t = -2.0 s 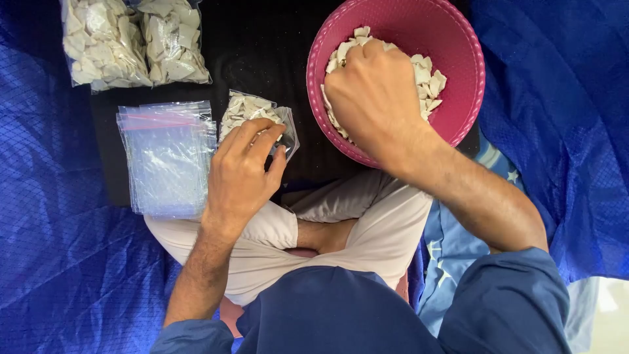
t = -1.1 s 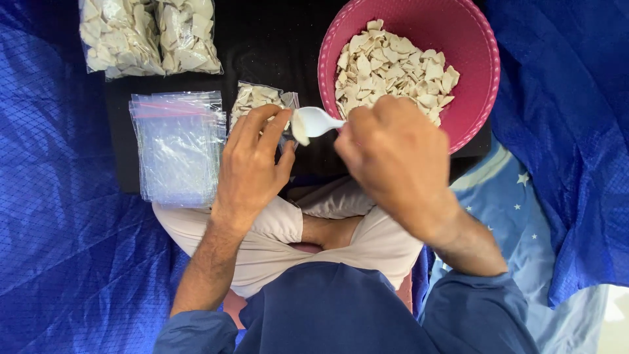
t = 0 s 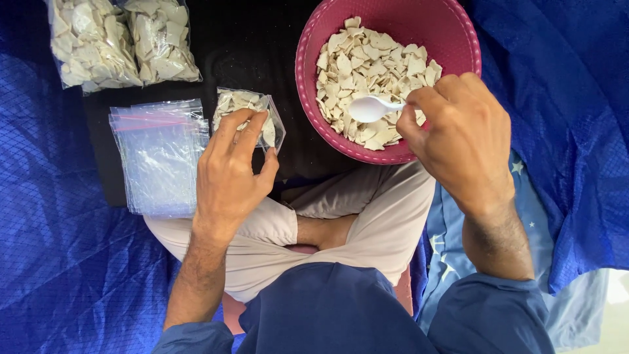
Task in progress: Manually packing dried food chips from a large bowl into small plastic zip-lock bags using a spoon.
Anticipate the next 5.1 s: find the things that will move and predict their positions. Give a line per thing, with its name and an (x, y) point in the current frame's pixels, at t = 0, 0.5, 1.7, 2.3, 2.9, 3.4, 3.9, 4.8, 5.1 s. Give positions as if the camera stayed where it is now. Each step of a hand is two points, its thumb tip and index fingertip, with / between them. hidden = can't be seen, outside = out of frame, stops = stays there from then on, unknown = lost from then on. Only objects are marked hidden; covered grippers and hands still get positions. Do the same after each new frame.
white plastic spoon: (381, 107) (368, 119) (374, 120) (381, 111) (348, 96) (423, 102) (397, 111) (375, 108) (374, 111)
left hand: (267, 150)/(264, 114) (267, 149)/(264, 113) (267, 152)/(263, 114) (270, 150)/(264, 114) (262, 150)/(257, 113) (230, 148)/(243, 107) (263, 150)/(266, 116) (269, 146)/(269, 112) (271, 147)/(269, 112)
right hand: (408, 105)/(414, 99) (394, 114)/(401, 109) (403, 116)/(402, 107) (414, 108)/(415, 97) (382, 95)/(383, 88) (452, 96)/(460, 91) (428, 113)/(432, 107) (401, 105)/(405, 107) (398, 106)/(403, 110)

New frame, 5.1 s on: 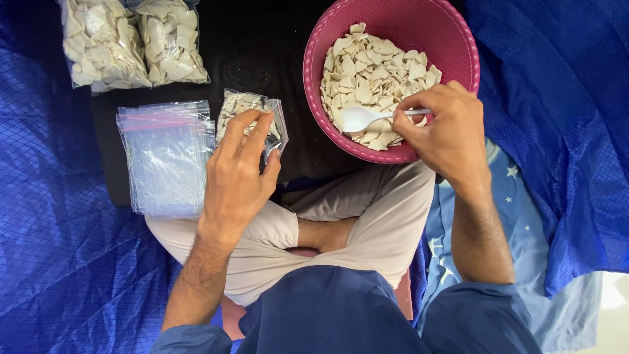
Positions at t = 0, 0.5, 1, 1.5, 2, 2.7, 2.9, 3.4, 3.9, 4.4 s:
white plastic spoon: (374, 116) (376, 117) (309, 126) (411, 82) (382, 107) (348, 121) (295, 127) (425, 71) (388, 62) (374, 64)
left hand: (273, 149)/(272, 115) (269, 148)/(268, 114) (274, 155)/(272, 115) (269, 152)/(276, 132) (270, 149)/(271, 123) (266, 151)/(265, 116) (266, 152)/(265, 117) (269, 152)/(268, 131) (254, 149)/(259, 123) (274, 157)/(279, 125)
right hand: (397, 111)/(401, 115) (401, 114)/(405, 115) (334, 119)/(343, 122) (442, 82)/(449, 76) (407, 104)/(413, 108) (380, 119)/(382, 116) (325, 122)/(327, 124) (457, 74)/(463, 70) (413, 61)/(420, 57) (396, 61)/(400, 57)

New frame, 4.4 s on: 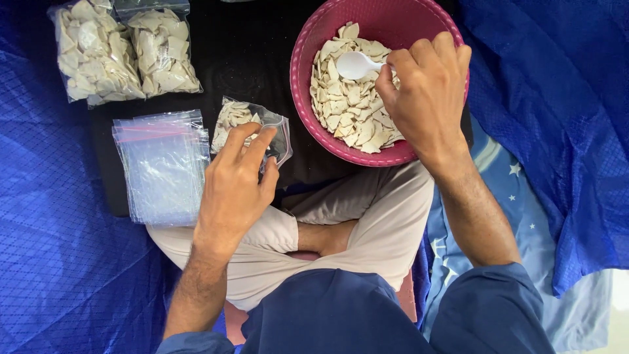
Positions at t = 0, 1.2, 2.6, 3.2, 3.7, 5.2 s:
white plastic spoon: (366, 65) (323, 132) (381, 84) (383, 104) (387, 109) (374, 114)
left hand: (269, 161)/(273, 129) (267, 158)/(265, 125) (258, 163)/(262, 129) stops
right hand: (387, 62)/(391, 58) (352, 127)/(353, 124) (409, 85)/(411, 78) (410, 104)/(412, 101) (414, 110)/(414, 106) (392, 114)/(396, 111)

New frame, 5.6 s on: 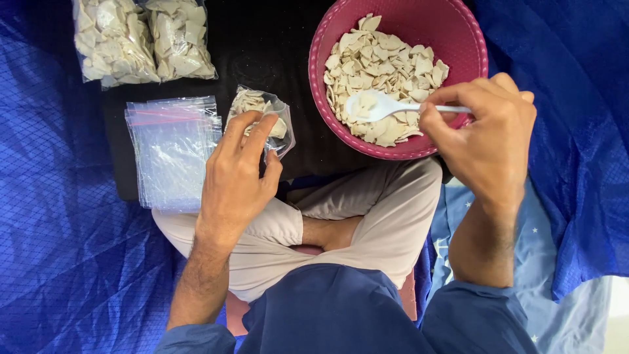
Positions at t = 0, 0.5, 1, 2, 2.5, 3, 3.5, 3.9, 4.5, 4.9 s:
white plastic spoon: (395, 106) (368, 102) (381, 113) (336, 123) (418, 108) (396, 116) (407, 108) (394, 105) (400, 119) (392, 115)
right hand: (429, 108)/(432, 105) (400, 104)/(401, 102) (405, 112)/(408, 107) (363, 119)/(368, 122) (445, 106)/(449, 101) (416, 110)/(420, 111) (434, 105)/(438, 103) (414, 101)/(421, 98) (427, 117)/(427, 113) (417, 112)/(419, 109)

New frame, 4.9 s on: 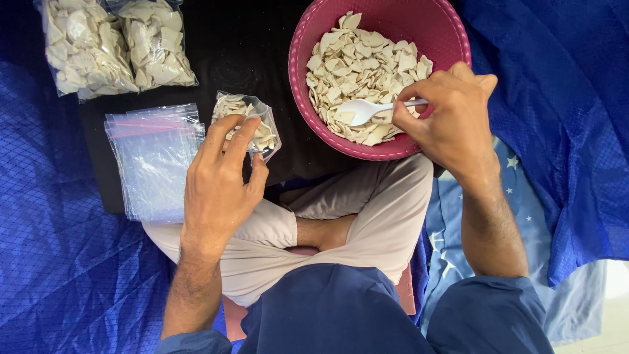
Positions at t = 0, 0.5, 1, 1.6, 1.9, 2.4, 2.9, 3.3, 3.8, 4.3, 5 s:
white plastic spoon: (374, 108) (324, 116) (413, 62) (377, 95) (375, 105) (386, 114) (350, 111) (362, 93) (408, 99) (399, 93) (380, 95)
right hand: (399, 104)/(400, 101) (358, 109)/(360, 110) (444, 65)/(451, 60) (400, 90)/(405, 87) (399, 100)/(403, 99) (411, 114)/(413, 108) (385, 111)/(386, 109) (399, 96)/(399, 92) (437, 93)/(441, 88) (423, 89)/(426, 82) (405, 86)/(408, 85)

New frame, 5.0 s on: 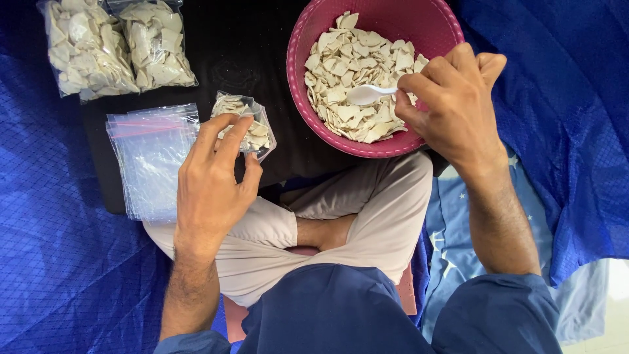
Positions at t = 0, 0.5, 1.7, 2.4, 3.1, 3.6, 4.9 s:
white plastic spoon: (375, 93) (375, 95) (371, 101) (275, 137) (383, 106) (378, 111) (378, 111)
small partly filled zip-lock bag of chips: (243, 123) (242, 122) (242, 122) (238, 122) (236, 115) (223, 139) (239, 68)
left hand: (248, 157)/(248, 119) (246, 156)/(247, 119) (246, 158)/(248, 119) (248, 157)/(248, 116) (249, 131)/(247, 126) (209, 128)/(203, 128) (234, 98)/(227, 73)
right hand: (401, 85)/(404, 84) (403, 84)/(404, 81) (394, 94)/(392, 85) (303, 125)/(317, 128) (410, 95)/(415, 78) (236, 176)/(259, 82) (250, 87)/(247, 75)

